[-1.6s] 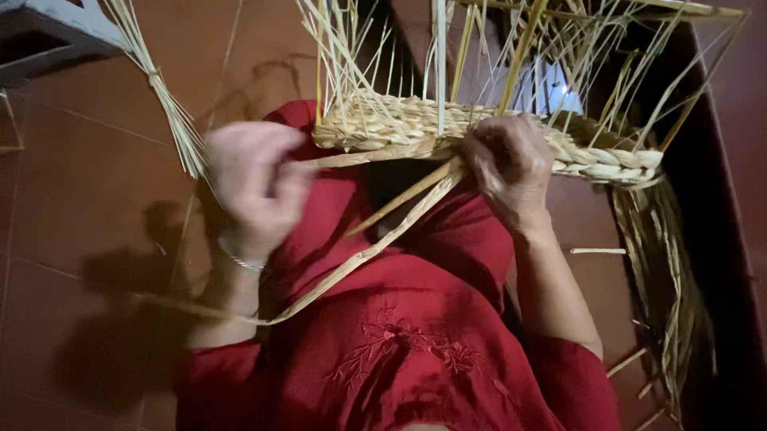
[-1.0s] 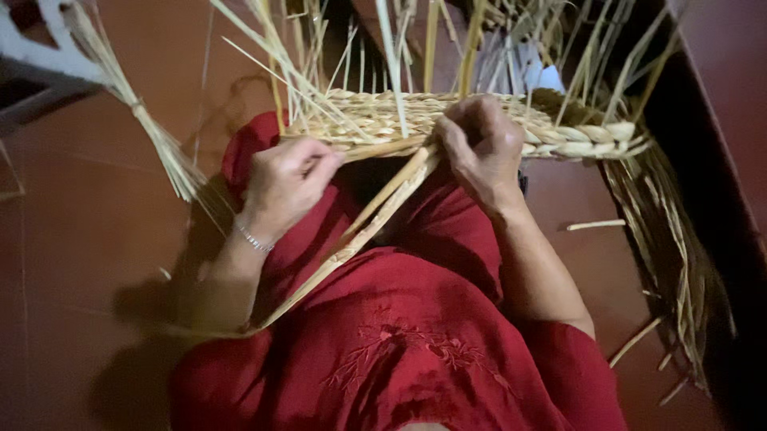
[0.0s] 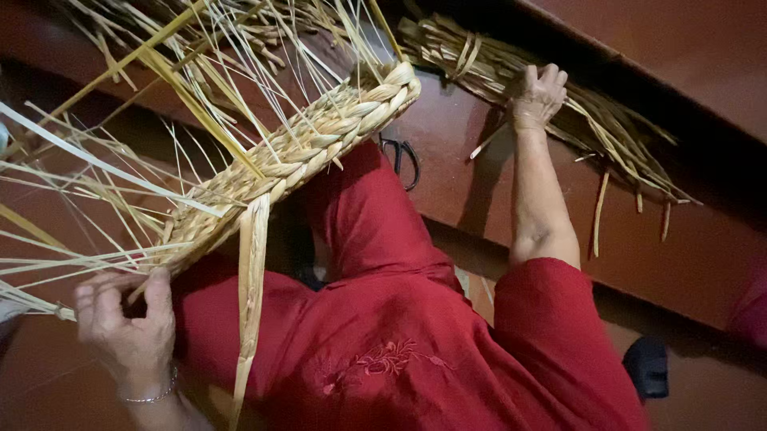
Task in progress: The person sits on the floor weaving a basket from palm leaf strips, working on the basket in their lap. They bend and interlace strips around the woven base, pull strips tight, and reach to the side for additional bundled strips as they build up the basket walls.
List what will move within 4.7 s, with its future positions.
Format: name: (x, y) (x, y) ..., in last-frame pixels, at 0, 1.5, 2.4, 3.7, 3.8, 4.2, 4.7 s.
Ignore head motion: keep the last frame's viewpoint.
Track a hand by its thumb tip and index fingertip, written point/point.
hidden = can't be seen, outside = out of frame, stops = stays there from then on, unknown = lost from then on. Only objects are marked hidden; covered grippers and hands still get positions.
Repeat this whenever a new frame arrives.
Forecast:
partly woven basket on a yellow frame: (270, 138) (258, 105) (249, 110) (257, 106) (259, 104) (250, 106) (244, 112)
dried palm leaf strip: (575, 114) outside (106, 272) (145, 294) (148, 292) (189, 335) (255, 214)
left hand: (157, 278)/(141, 286) outside (259, 162)/(252, 155) (237, 139)/(224, 129) (233, 130)/(222, 126) (235, 204)/(254, 180) (232, 213)/(204, 188)
right hand: (520, 64)/(523, 49) (266, 138)/(257, 121) (266, 145)/(260, 141) (260, 146)/(256, 139) (260, 143)/(257, 138) (249, 148)/(244, 142) (257, 169)/(243, 168)

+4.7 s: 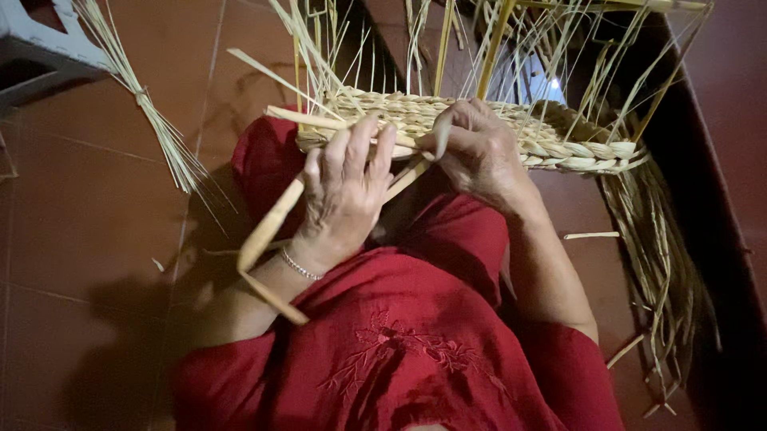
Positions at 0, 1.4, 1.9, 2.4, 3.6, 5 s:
dried palm leaf strip: (401, 182) (375, 193) (262, 72) (195, 110) (363, 162) (277, 171)
left hand: (386, 167)/(390, 133) (361, 200)/(356, 198) (383, 167)/(384, 156) (356, 131)/(372, 131) (350, 172)/(343, 173) (374, 161)/(373, 141)
right hand: (435, 149)/(428, 140) (421, 132)/(415, 121) (418, 133)/(418, 121) (416, 128)/(413, 122) (414, 116)/(420, 118) (407, 142)/(413, 129)

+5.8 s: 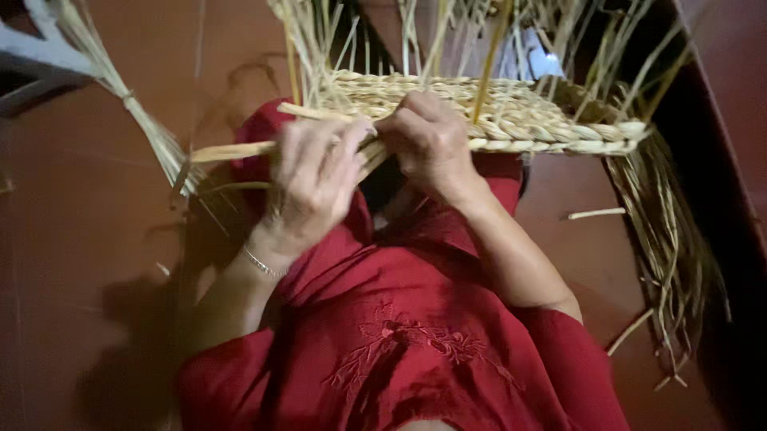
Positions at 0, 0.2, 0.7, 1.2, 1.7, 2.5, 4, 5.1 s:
partly woven basket on a yellow frame: (473, 93) (472, 83) (478, 80) (475, 79) (477, 71) (481, 75) (506, 87) (480, 58)
dried palm leaf strip: (246, 187) (343, 168) (345, 156) (352, 155) (107, 132) (264, 199) hidden hidden
left hand: (355, 155)/(351, 119) (336, 139)/(325, 99) (333, 134)/(327, 133) (358, 170)/(337, 157) (330, 102)/(328, 88) (327, 136)/(355, 127) (348, 142)/(330, 146) (337, 142)/(336, 121)
right hand: (385, 134)/(382, 126) (385, 135)/(387, 120) (390, 102)/(400, 100) (383, 104)/(373, 90) (375, 121)/(376, 103) (378, 101)/(379, 85) (381, 127)/(387, 115) (377, 130)/(359, 101)

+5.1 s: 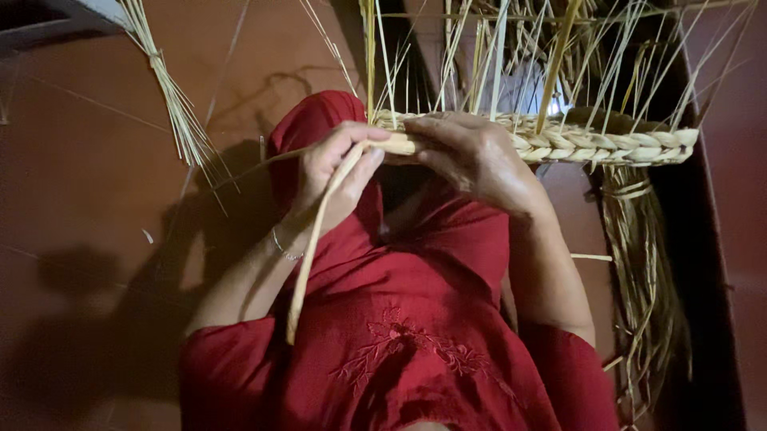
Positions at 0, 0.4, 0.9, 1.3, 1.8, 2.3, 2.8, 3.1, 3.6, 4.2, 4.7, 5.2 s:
partly woven basket on a yellow frame: (527, 108) (530, 104) (531, 107) (527, 108) (532, 137) (466, 141) (457, 131) (473, 134) (563, 147) (574, 118) (578, 108) (578, 108)
dried palm leaf strip: hidden hidden hidden hidden hidden (653, 382) (647, 370) (627, 342) (487, 260) (127, 131) (312, 130) (335, 138)
left hand: (380, 154)/(384, 135) (394, 109)/(386, 99) (402, 168)/(403, 160) (373, 155)/(373, 124) (361, 150)/(357, 153) (314, 157)/(311, 160) (299, 152)/(296, 152) (318, 152)/(312, 133) (465, 252)/(464, 225) (98, 272)/(102, 261) (434, 130)/(429, 124) (454, 147)/(440, 132)
right hand: (422, 151)/(413, 122) (420, 135)/(421, 119) (413, 125)/(416, 125) (400, 128)/(407, 127) (475, 179)/(476, 169) (644, 246)/(664, 238) (657, 265)/(666, 265) (620, 282)/(623, 288) (483, 263)/(482, 258) (471, 159)/(477, 131) (470, 151)/(470, 151) (471, 152)/(479, 154)

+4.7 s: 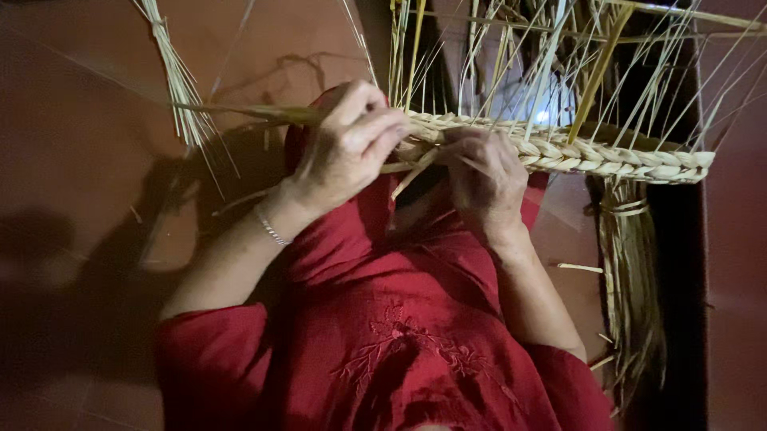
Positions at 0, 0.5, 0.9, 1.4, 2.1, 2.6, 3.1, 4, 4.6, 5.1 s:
partly woven basket on a yellow frame: (554, 120) (554, 119) (555, 121) (553, 120) (552, 108) (548, 112) (547, 111) (550, 111) (549, 107) (560, 105)
dried palm leaf strip: (282, 115) (306, 126) (298, 141) (258, 199) (377, 145) (287, 144) (263, 183) (265, 192) (213, 150) (331, 77)
left hand: (412, 127)/(408, 120) (432, 147)/(419, 129) (415, 153)/(412, 131) (393, 165)/(384, 160) (392, 125)/(402, 112) (399, 91)/(405, 64) (379, 98)/(389, 107) (348, 164)/(341, 154) (328, 119)/(331, 113) (310, 110)/(303, 93)
right hand: (447, 152)/(446, 151) (447, 153)/(454, 156) (446, 119)/(451, 115) (429, 137)/(421, 113) (421, 106)/(428, 93) (393, 117)/(399, 110) (403, 109)/(406, 94) (408, 108)/(414, 95) (411, 108)/(414, 94) (412, 101)/(417, 81)

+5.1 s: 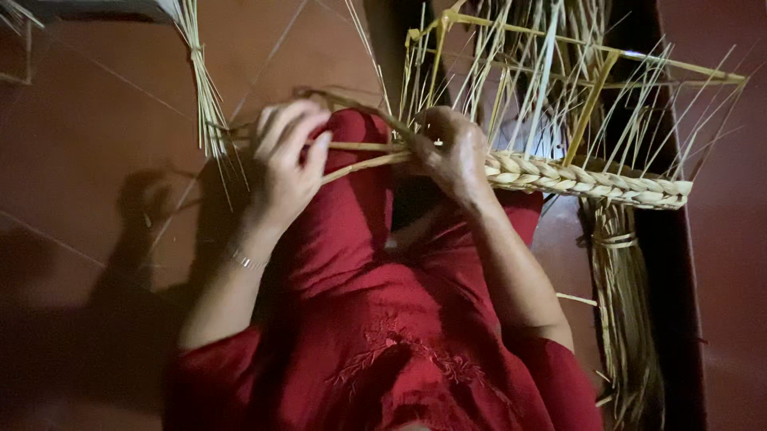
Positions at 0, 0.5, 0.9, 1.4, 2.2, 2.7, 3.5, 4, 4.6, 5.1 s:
partly woven basket on a yellow frame: (551, 141) (363, 110) (365, 127) (393, 189) (392, 189) (390, 196) (393, 194) (393, 198) (393, 190) (388, 188)
dried palm leaf strip: (348, 102) (300, 108) (300, 120) (332, 213) (353, 192) (351, 239) (371, 235) (371, 271) (431, 237) (435, 235)
left hand: (325, 133)/(320, 117) (220, 126)/(200, 97) (292, 167)/(235, 144) (320, 248)/(304, 233) (431, 214)/(438, 183) (444, 254)/(452, 249) (403, 232)/(401, 234) (447, 300)/(472, 274) (429, 228)/(434, 224) (444, 220)/(435, 212)
right hand: (417, 133)/(422, 116) (418, 158)/(413, 122) (459, 147)/(459, 121) (470, 220)/(487, 185) (472, 217)/(477, 214) (460, 220)/(464, 215) (464, 208)/(464, 212) (461, 213)/(462, 196) (460, 236)/(447, 213) (456, 217)/(462, 214)

